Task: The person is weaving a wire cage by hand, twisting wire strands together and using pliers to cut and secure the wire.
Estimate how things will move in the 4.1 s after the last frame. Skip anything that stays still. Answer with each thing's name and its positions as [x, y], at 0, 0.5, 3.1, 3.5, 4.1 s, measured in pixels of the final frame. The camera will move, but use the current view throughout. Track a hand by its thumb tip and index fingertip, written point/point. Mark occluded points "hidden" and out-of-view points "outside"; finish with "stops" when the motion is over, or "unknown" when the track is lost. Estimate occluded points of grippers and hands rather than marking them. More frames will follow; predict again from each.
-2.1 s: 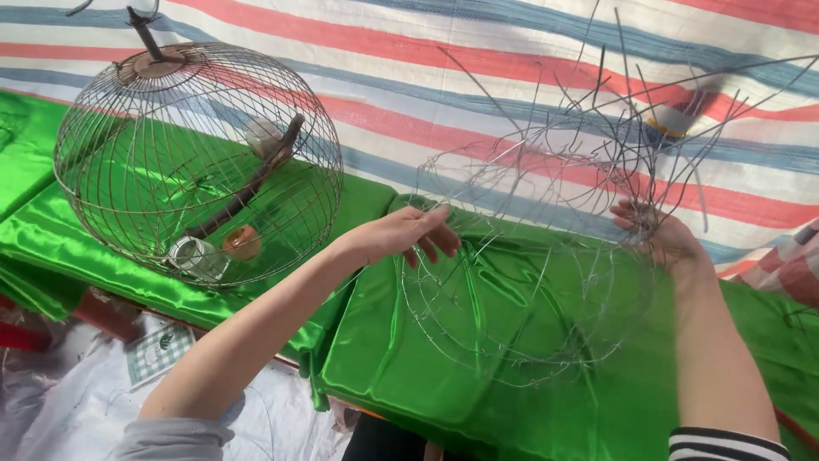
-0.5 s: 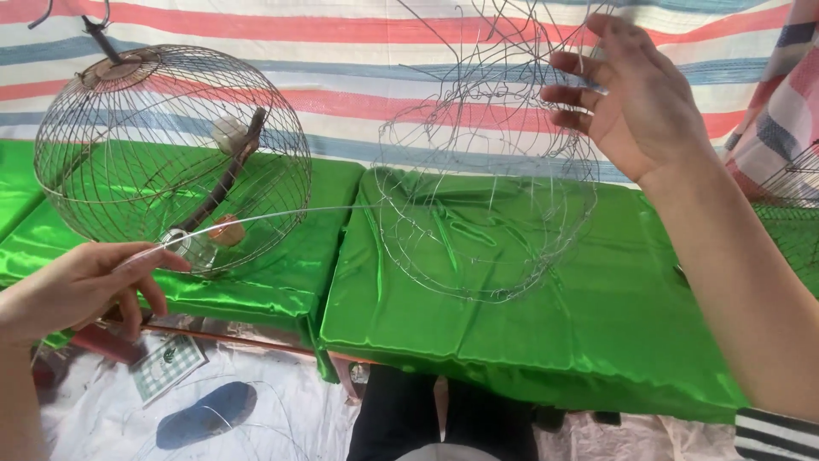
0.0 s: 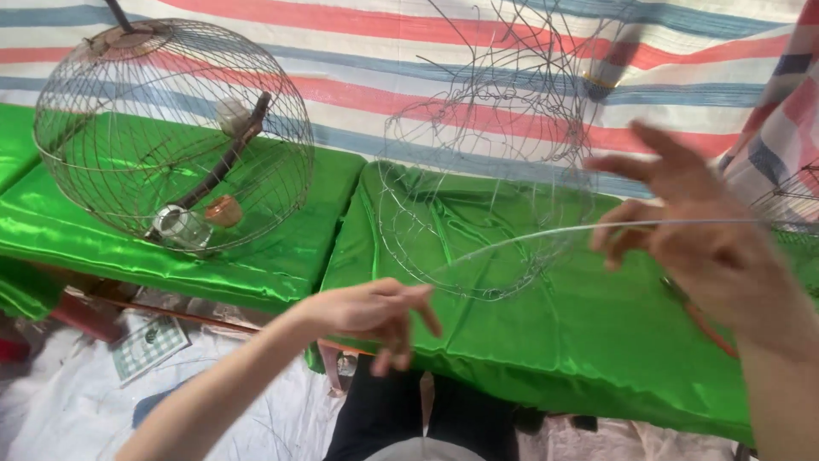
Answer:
long silver wire strand: [563, 229] [630, 199] [627, 219] [613, 217] [573, 190]
left hand: [428, 293]/[439, 341] [553, 343]/[559, 332] [485, 316]/[491, 316] [477, 324]/[481, 318] [474, 338]/[482, 341]
right hand: [645, 243]/[633, 125] [752, 38]/outside unknown

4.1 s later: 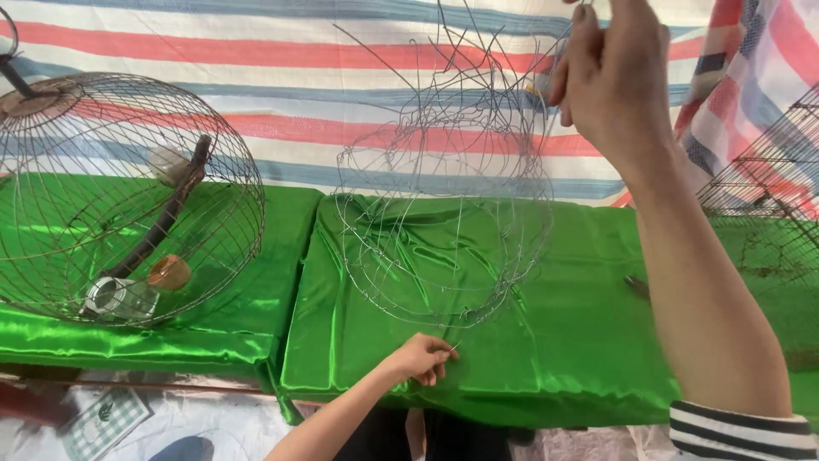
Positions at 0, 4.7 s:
long silver wire strand: [522, 205] [351, 288]
left hand: [446, 357]/[454, 359] [113, 388]/[120, 292]
right hand: [576, 12]/outside [556, 294]/[558, 297]

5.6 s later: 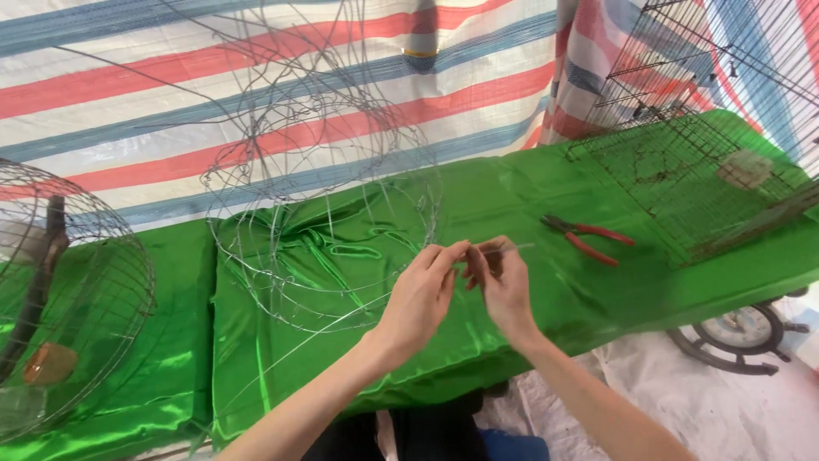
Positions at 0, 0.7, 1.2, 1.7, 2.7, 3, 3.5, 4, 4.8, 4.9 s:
long silver wire strand: [352, 314] [377, 337] [371, 355] [373, 351] [373, 350] [373, 348] [373, 351] [374, 351] [387, 353] [384, 354]
red-handled pliers: [582, 237] [578, 230] [578, 232] [526, 253] [528, 252] [524, 253] [520, 253] [520, 254] [523, 281] [523, 283]
left hand: [450, 273]/[469, 243] [460, 279]/[469, 271] [458, 274]/[470, 271] [466, 258]/[480, 248] [456, 255]/[468, 233] [454, 255]/[469, 232] [456, 259]/[470, 233] [456, 260]/[469, 237] [468, 271]/[481, 251] [468, 270]/[482, 251]
right hand: [470, 251]/[472, 255] [576, 250]/[589, 230] [591, 249]/[588, 225] [539, 270]/[528, 258] [530, 265]/[527, 251] [526, 267]/[523, 255] [525, 266]/[524, 260] [526, 274]/[526, 263] [537, 292]/[520, 277] [538, 294]/[519, 282]

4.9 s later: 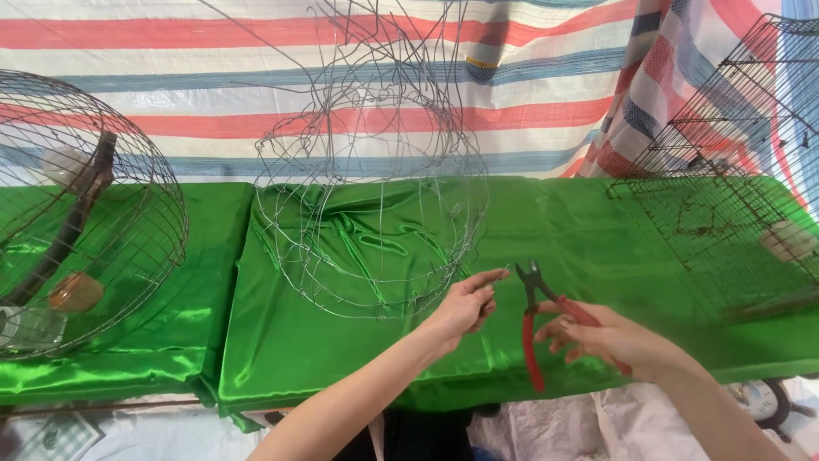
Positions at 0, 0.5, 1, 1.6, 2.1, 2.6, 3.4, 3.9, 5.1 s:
red-handled pliers: [544, 314] [544, 327] [546, 323] [550, 317] [547, 316] [546, 312] [553, 287] [536, 290] [534, 303]
left hand: [490, 290]/[507, 274] [485, 287]/[503, 273] [488, 287]/[507, 274] [488, 288]/[508, 276] [487, 285]/[505, 273] [490, 286]/[509, 276] [482, 271]/[497, 253] [483, 275]/[500, 260] [479, 286]/[498, 257]
right hand: [559, 328]/[539, 311] [551, 324]/[512, 319] [554, 317]/[515, 312] [555, 310]/[517, 308] [551, 310]/[515, 306] [546, 315]/[521, 317] [551, 297]/[543, 302] [543, 301]/[534, 293] [537, 314]/[532, 285]

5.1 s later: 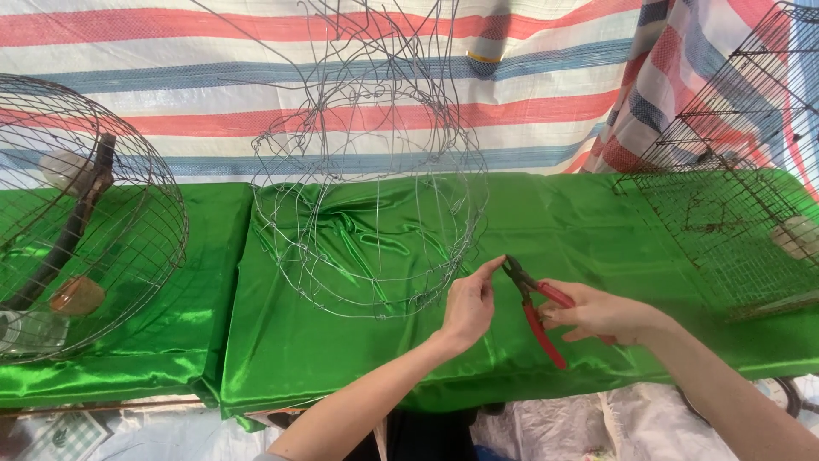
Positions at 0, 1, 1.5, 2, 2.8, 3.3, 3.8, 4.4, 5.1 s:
red-handled pliers: [540, 302] [541, 306] [550, 307] [552, 312] [559, 316] [556, 323] [550, 326] [554, 338] [552, 337]
left hand: [484, 286]/[503, 256] [486, 289]/[504, 259] [488, 291]/[507, 266] [487, 291]/[509, 269] [490, 296]/[512, 276] [490, 297]/[513, 281] [489, 297]/[511, 281] [490, 307]/[513, 292] [489, 309]/[511, 293]
right hand: [543, 314]/[539, 284] [554, 333]/[523, 287] [572, 336]/[535, 288] [575, 339]/[537, 298] [584, 338]/[543, 311] [573, 339]/[544, 300] [562, 343]/[536, 308] [561, 351]/[533, 333] [555, 357]/[537, 346]

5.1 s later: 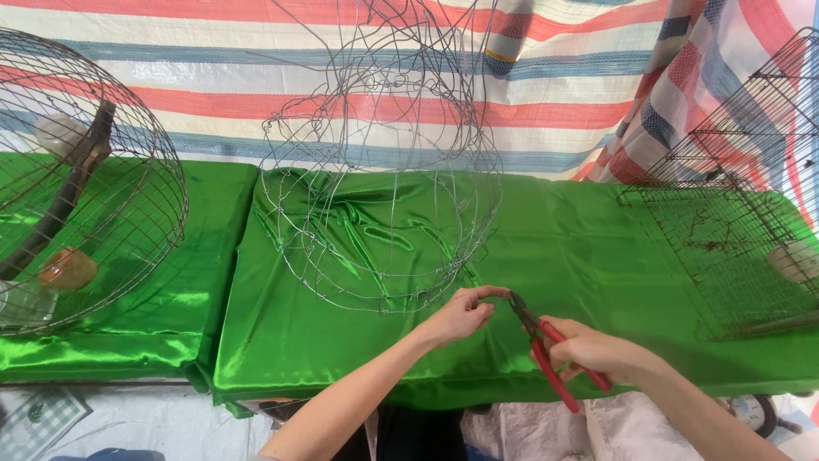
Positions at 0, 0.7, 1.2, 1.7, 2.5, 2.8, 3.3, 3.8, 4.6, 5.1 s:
long silver wire strand: [381, 365] [381, 367] [381, 368] [381, 372] [375, 374] [374, 381] [377, 388] stops
left hand: [488, 310]/[511, 296] [488, 308]/[506, 293] [488, 306]/[503, 293] [489, 308]/[503, 295] [486, 308]/[497, 298] [484, 312]/[495, 303] [487, 314]/[496, 306] stops
right hand: [552, 360]/[533, 349] [545, 349]/[534, 319] [544, 348]/[534, 315] [538, 344]/[535, 314] [543, 345]/[526, 313] [543, 347]/[525, 321] [543, 350]/[525, 329] stops

